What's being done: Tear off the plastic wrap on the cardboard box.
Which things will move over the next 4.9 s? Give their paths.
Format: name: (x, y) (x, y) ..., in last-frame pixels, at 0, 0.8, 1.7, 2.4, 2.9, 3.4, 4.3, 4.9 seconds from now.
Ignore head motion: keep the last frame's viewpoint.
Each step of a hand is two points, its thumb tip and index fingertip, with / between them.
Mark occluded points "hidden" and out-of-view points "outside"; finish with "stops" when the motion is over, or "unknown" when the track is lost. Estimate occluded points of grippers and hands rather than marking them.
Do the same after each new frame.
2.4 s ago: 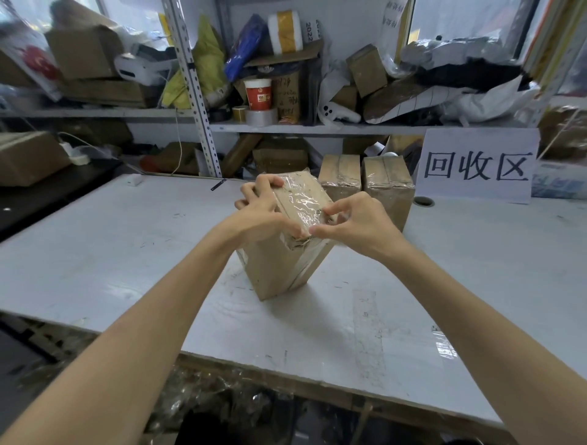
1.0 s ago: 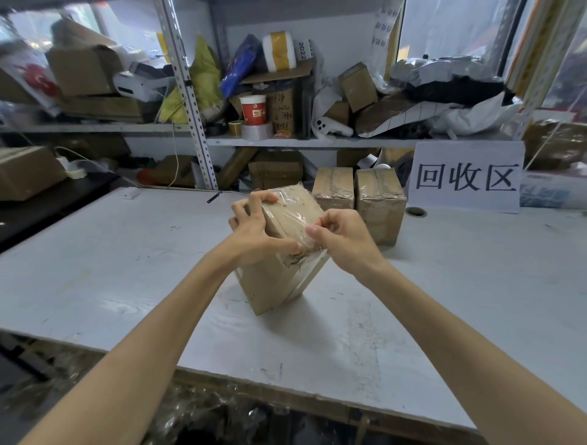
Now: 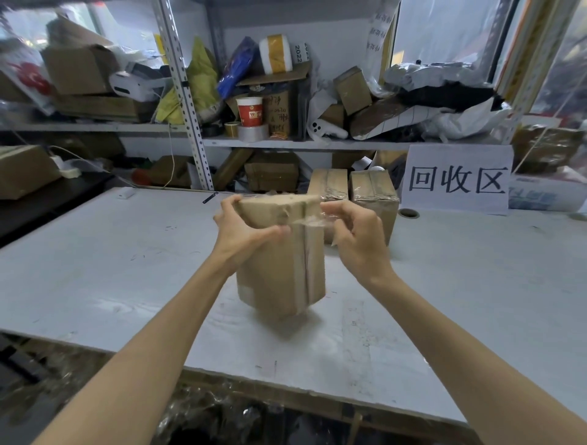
brown cardboard box: (281, 255) (295, 246) (279, 259) (272, 229) (262, 217) (257, 217) (265, 224) (285, 244)
clear plastic wrap: (316, 222) (351, 212) (326, 222) (315, 229) (311, 222) (290, 233) (295, 241) (313, 251)
left hand: (288, 227)/(244, 195) (305, 233)/(259, 185) (306, 228)/(247, 185) (294, 244)/(230, 182) (282, 246)/(214, 178) (281, 250)/(211, 179) (285, 236)/(211, 180) (289, 235)/(239, 202)
right hand: (335, 216)/(322, 201) (339, 201)/(339, 193) (308, 225)/(309, 213) (308, 220)/(312, 225) (291, 213)/(291, 211) (288, 213)/(291, 217) (282, 224)/(289, 224) (308, 223)/(307, 233)

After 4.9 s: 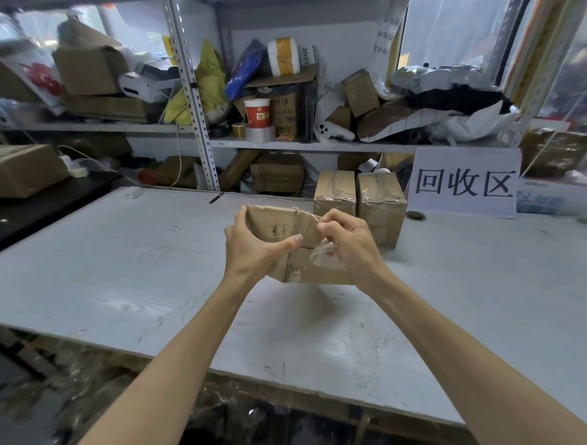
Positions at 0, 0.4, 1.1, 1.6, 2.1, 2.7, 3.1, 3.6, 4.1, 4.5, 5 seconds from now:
brown cardboard box: (295, 245) (300, 237) (286, 254) (291, 255) (299, 261) (296, 265) (286, 252) (282, 256) (276, 248) (279, 250) (262, 241)
clear plastic wrap: (324, 252) (330, 251) (336, 243) (335, 243) (335, 253) (341, 249) (353, 235) (335, 259) (317, 263) (308, 250) (295, 258)
left hand: (301, 236)/(249, 203) (305, 233)/(256, 189) (303, 216)/(268, 191) (301, 224)/(272, 187) (293, 241)/(275, 208) (283, 246)/(271, 210) (270, 236)/(249, 210) (275, 228)/(233, 208) (275, 229)/(228, 219) (288, 253)/(238, 222) (273, 226)/(229, 222)
right hand: (319, 224)/(318, 234) (316, 216)/(326, 236) (324, 242)/(320, 239) (330, 237)/(329, 218) (344, 223)/(345, 238) (347, 209)/(340, 220) (363, 230)/(363, 236) (341, 224)/(332, 244) (321, 237)/(310, 218) (302, 237)/(304, 220) (293, 259)/(284, 248)

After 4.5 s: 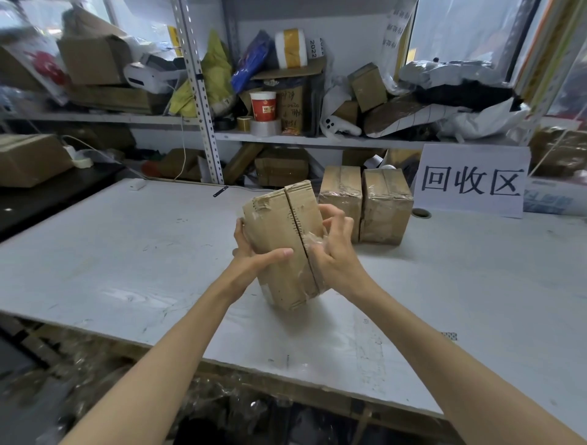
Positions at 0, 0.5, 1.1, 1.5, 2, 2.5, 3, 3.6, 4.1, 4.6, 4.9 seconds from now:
brown cardboard box: (285, 244) (268, 235) (273, 231) (276, 232) (278, 231) (286, 233) (304, 223) (296, 234) (291, 244) (293, 236) (293, 228)
clear plastic wrap: (315, 244) (301, 252) (307, 262) (302, 248) (306, 252) (315, 259) (336, 252) (328, 267) (326, 260) (336, 242) (335, 226)
left hand: (295, 247)/(244, 215) (280, 220)/(234, 215) (284, 232)/(242, 214) (285, 237)/(244, 215) (288, 236)/(244, 214) (296, 239)/(254, 213) (318, 237)/(265, 202) (311, 235)/(258, 210) (298, 217)/(262, 221) (286, 291)/(296, 207) (312, 269)/(294, 189)
right hand: (308, 232)/(311, 214) (299, 253)/(290, 242) (320, 265)/(310, 262) (304, 251)/(303, 236) (311, 246)/(316, 236) (318, 263)/(318, 259) (338, 251)/(345, 228) (330, 261)/(328, 264) (329, 261)/(337, 242) (344, 233)/(332, 229) (344, 211)/(338, 204)

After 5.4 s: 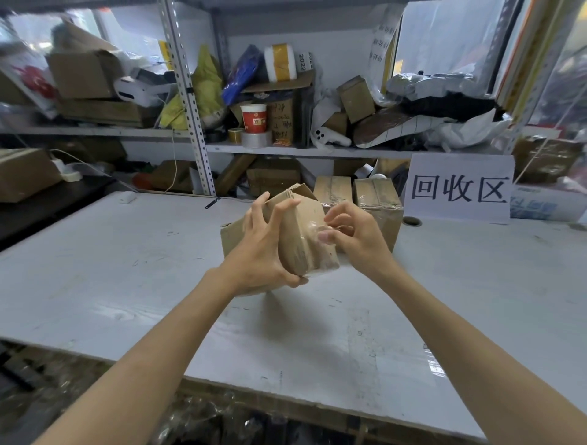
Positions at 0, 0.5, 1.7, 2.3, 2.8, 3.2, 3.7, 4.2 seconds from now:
brown cardboard box: (280, 240) (288, 244) (294, 248) (289, 250) (295, 254) (292, 257) (290, 255) (305, 245)
clear plastic wrap: (319, 239) (322, 235) (334, 250) (335, 250) (336, 244) (346, 231) (341, 248) (354, 264)
left hand: (308, 277)/(300, 200) (304, 260)/(283, 192) (309, 265)/(290, 193) (329, 267)/(305, 189) (331, 253)/(302, 186) (309, 245)/(277, 189) (308, 255)/(280, 198) (315, 268)/(291, 204)
right hand: (317, 234)/(323, 222) (323, 243)/(334, 213) (334, 252)/(332, 249) (322, 239)/(330, 232) (344, 239)/(342, 229) (368, 236)/(360, 227) (339, 247)/(339, 231) (351, 226)/(352, 227)

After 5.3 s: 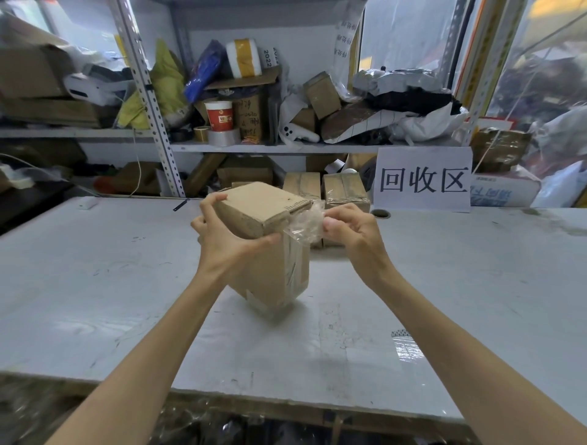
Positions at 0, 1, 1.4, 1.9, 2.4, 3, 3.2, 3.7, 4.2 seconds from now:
brown cardboard box: (264, 246) (272, 258) (269, 256) (267, 252) (270, 245) (268, 246) (265, 244) (271, 242) (263, 243)
clear plastic wrap: (306, 224) (303, 226) (300, 243) (296, 240) (298, 256) (296, 252) (291, 246) (301, 267) (300, 269)
left hand: (280, 234)/(229, 193) (281, 250)/(234, 211) (275, 251)/(227, 216) (272, 255)/(230, 221) (276, 255)/(235, 226) (270, 259)/(235, 228) (271, 254)/(234, 227) (280, 251)/(236, 227) (275, 255)/(220, 227)
right hand: (318, 218)/(314, 219) (300, 230)/(308, 210) (306, 244)/(303, 239) (291, 254)/(295, 230) (304, 257)/(298, 249) (303, 248)/(315, 218) (296, 251)/(299, 239) (300, 257)/(304, 237) (300, 271)/(293, 262)

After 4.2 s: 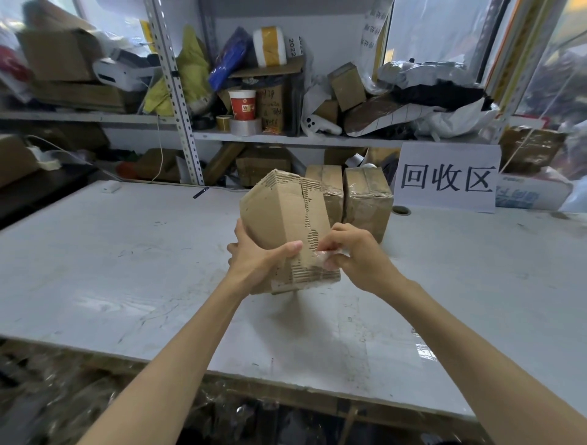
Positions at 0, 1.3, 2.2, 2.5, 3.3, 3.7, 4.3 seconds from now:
brown cardboard box: (288, 232) (286, 231) (295, 231) (290, 233) (271, 244) (269, 247) (278, 237)
clear plastic wrap: (325, 260) (326, 263) (328, 263) (322, 263) (299, 275) (307, 269) (326, 263)
left hand: (302, 244)/(244, 215) (313, 231)/(244, 220) (325, 233)/(254, 208) (317, 227)/(250, 213) (279, 245)/(236, 232) (281, 239)/(260, 248) (280, 215)/(262, 228)
right hand: (324, 262)/(318, 253) (314, 258)/(321, 251) (328, 271)/(330, 271) (321, 261)/(327, 257) (301, 276)/(305, 273) (309, 272)/(314, 266) (329, 253)/(329, 262)

